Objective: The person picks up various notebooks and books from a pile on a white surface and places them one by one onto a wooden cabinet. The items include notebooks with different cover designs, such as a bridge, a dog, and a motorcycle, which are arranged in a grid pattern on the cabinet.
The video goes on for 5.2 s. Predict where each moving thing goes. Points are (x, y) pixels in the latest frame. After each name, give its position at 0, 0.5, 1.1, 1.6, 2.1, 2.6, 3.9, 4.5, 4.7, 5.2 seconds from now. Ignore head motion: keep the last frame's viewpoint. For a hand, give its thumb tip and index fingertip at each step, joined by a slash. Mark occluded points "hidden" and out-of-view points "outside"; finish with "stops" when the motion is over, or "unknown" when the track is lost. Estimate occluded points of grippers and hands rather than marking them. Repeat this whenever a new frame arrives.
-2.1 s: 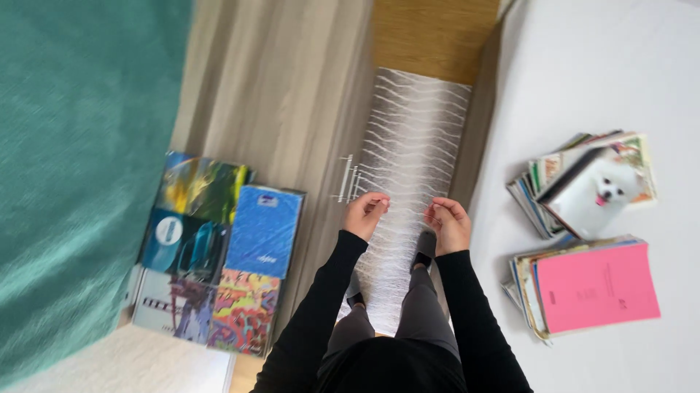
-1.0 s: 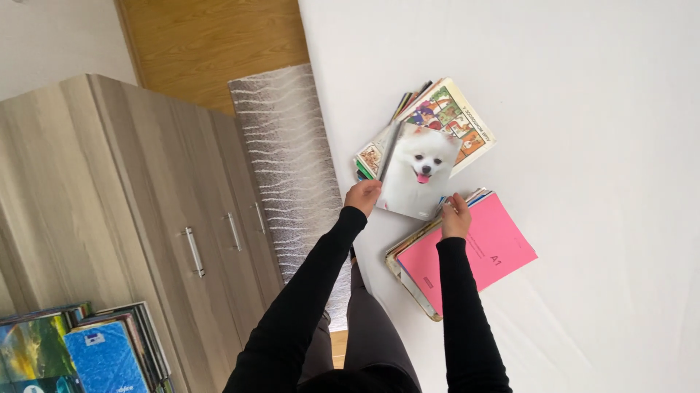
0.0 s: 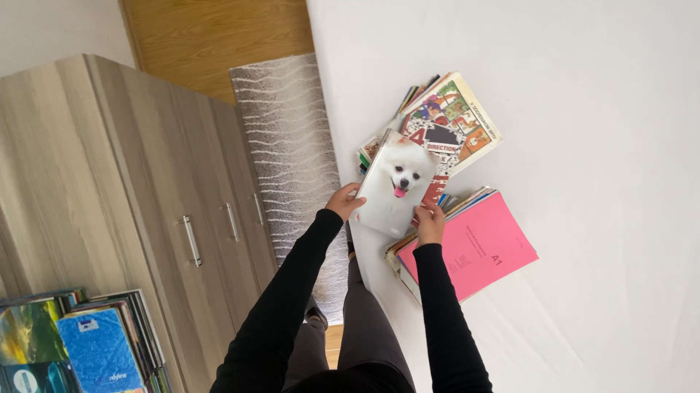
notebook with white dog cover: (396, 183) (337, 212) (219, 290) (151, 360) (151, 383) (142, 388) outside stops
"4 Direction" notebook with American flag cover: (436, 150) (436, 150) (436, 150) (436, 150) (436, 150) (436, 150) (436, 150) (436, 150) (436, 150) (411, 174)
left hand: (365, 199)/(365, 191) (311, 226)/(310, 210) (220, 291)/(211, 276) (166, 361)/(158, 348) (166, 381)/(158, 374) (154, 387)/(143, 379) (169, 327)/(174, 319) (275, 259)/(281, 253) (318, 234)/(322, 230) (375, 193)/(373, 184)
right hand: (419, 208)/(423, 201) (377, 220)/(373, 213) (267, 280)/(265, 272) (206, 330)/(205, 321) (199, 356)/(198, 348) (202, 349)/(205, 339) (208, 316)/(208, 313) (343, 252)/(345, 248) (389, 237)/(390, 234) (437, 208)/(444, 199)

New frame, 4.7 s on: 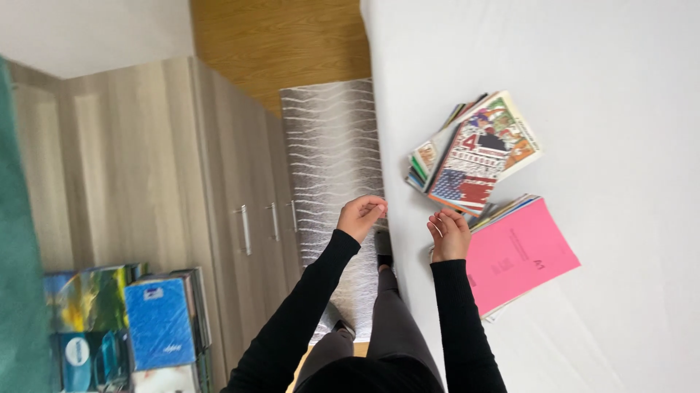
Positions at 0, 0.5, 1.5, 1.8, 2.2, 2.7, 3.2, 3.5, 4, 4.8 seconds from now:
"4 Direction" notebook with American flag cover: (470, 167) (458, 164) (452, 155) (435, 164) (384, 190) (275, 241) (184, 306) (151, 337) (132, 371) (121, 376)
left hand: (382, 207)/(385, 204) (422, 181)/(419, 174) (412, 171)/(414, 159) (394, 190)/(395, 176) (352, 218)/(350, 204) (276, 260)/(269, 247) (210, 313)/(205, 306) (192, 338)/(184, 334) (186, 363)/(183, 362) (185, 365)/(178, 361)
right hand: (443, 215)/(445, 213) (477, 200)/(483, 193) (460, 187)/(465, 184) (453, 193)/(455, 184) (414, 214)/(416, 201) (320, 246)/(317, 233) (236, 286)/(230, 275) (201, 305)/(195, 295) (181, 331)/(173, 322) (176, 326)/(167, 324)

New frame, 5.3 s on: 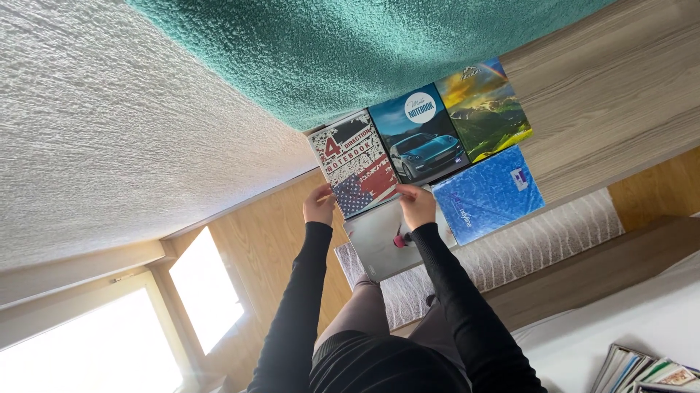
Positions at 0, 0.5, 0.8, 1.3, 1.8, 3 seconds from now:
left hand: (332, 196)/(329, 185) (333, 193)/(330, 182) (362, 190)/(366, 185) (451, 217)/(456, 216) (525, 282)/(527, 282) (552, 379)/(551, 376)
right hand: (403, 196)/(398, 186) (398, 197)/(394, 187) (417, 201)/(414, 193) (487, 243)/(488, 235) (557, 333)/(560, 324) outside

